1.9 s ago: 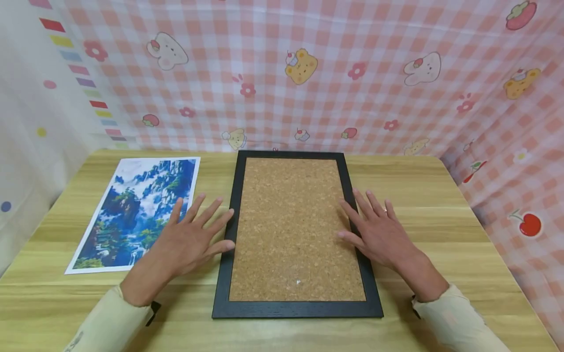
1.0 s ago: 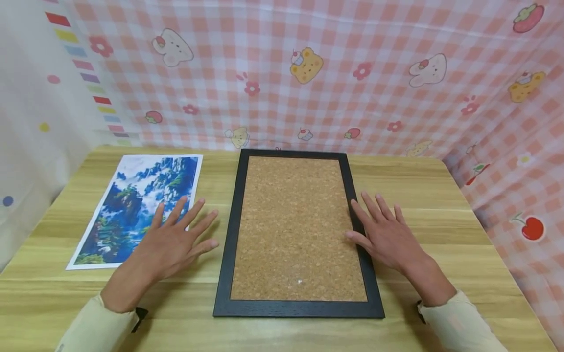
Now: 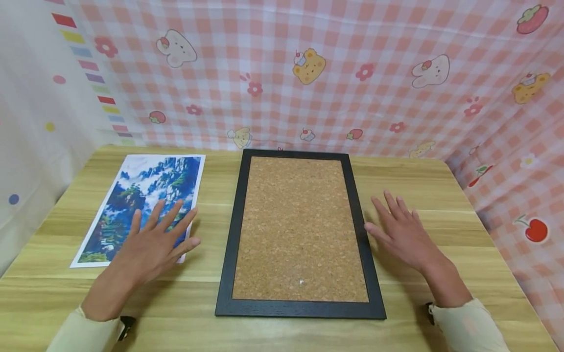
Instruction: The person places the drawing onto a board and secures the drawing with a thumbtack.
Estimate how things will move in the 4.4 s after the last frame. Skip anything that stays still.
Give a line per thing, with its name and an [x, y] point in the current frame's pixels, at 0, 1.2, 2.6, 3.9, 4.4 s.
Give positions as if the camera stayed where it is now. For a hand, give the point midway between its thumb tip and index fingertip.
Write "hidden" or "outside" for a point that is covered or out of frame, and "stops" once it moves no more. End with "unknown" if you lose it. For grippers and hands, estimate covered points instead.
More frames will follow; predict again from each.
left hand: [200, 222] [160, 212] [103, 212] [99, 228] [99, 229]
right hand: [364, 209] [381, 207] [390, 204] [381, 211] [383, 211]

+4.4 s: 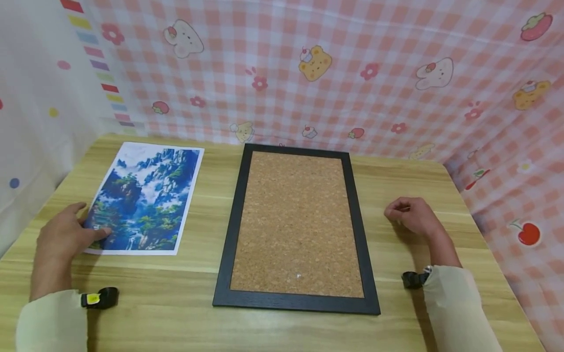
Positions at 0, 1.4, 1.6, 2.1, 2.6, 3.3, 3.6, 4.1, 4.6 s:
blue mountain landscape drawing: [146, 195] [146, 194] [149, 193] [151, 195] [157, 187] [158, 183] [159, 185] [169, 185] [169, 186]
small metal thumbtack: hidden hidden hidden hidden [396, 202] [379, 190] [368, 186] [369, 184] [367, 178]
left hand: [100, 217] [96, 215] [96, 212] [99, 209] [111, 204] [109, 200] [108, 199] [117, 197] [116, 196]
right hand: [380, 210] [389, 202] [391, 200] [388, 198] [390, 196] [374, 184] [363, 180] [364, 178] [363, 172]

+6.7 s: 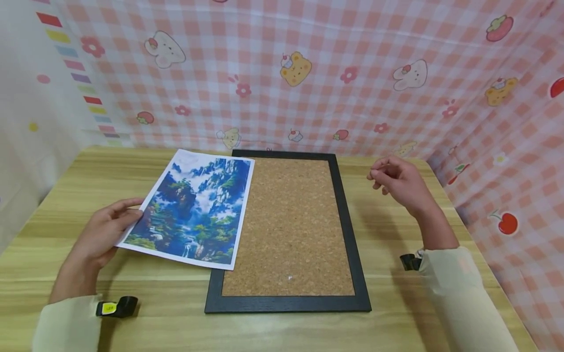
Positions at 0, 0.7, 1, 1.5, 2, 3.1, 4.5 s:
blue mountain landscape drawing: [197, 205] [207, 205] [211, 204] [218, 206] [226, 205] [242, 207] [257, 208]
small metal thumbtack: [369, 176] [368, 173] [368, 173] [365, 173] [367, 174] [361, 174] [354, 171]
left hand: [150, 204] [160, 203] [165, 203] [174, 207] [183, 209] [198, 212] [212, 214]
right hand: [366, 171] [365, 169] [365, 168] [362, 167] [363, 168] [359, 168] [351, 167]

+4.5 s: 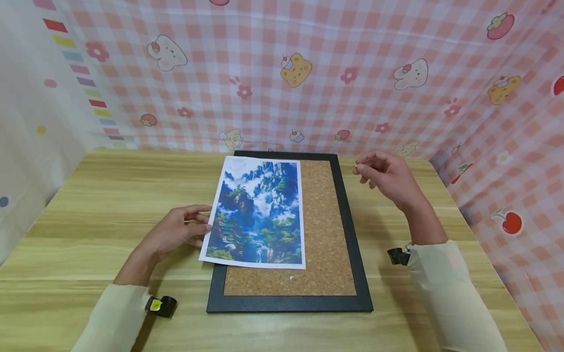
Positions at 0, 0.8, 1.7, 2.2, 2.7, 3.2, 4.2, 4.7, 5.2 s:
blue mountain landscape drawing: [259, 208] [266, 208] [274, 208] [278, 209] [279, 209] [281, 210] [283, 212] stops
small metal thumbtack: [355, 171] [342, 172] [335, 170] [332, 168] [323, 164] [313, 163] [299, 164] [297, 163] [292, 161]
left hand: [214, 215] [221, 217] [230, 218] [234, 218] [235, 220] [237, 220] [240, 224] stops
right hand: [352, 166] [341, 168] [335, 166] [331, 164] [322, 160] [311, 159] [297, 162] [296, 159] [291, 157]

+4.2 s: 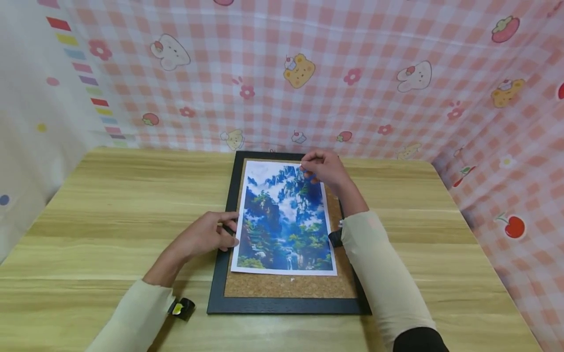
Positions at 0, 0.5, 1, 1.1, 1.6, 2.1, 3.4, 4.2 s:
small metal thumbtack: [301, 165] [299, 164] [294, 162] [293, 162] [292, 160] [293, 161] [288, 166] [287, 167]
right hand: [299, 163] [298, 160] [293, 158] [292, 158] [291, 156] [291, 159] [286, 164] [286, 165]

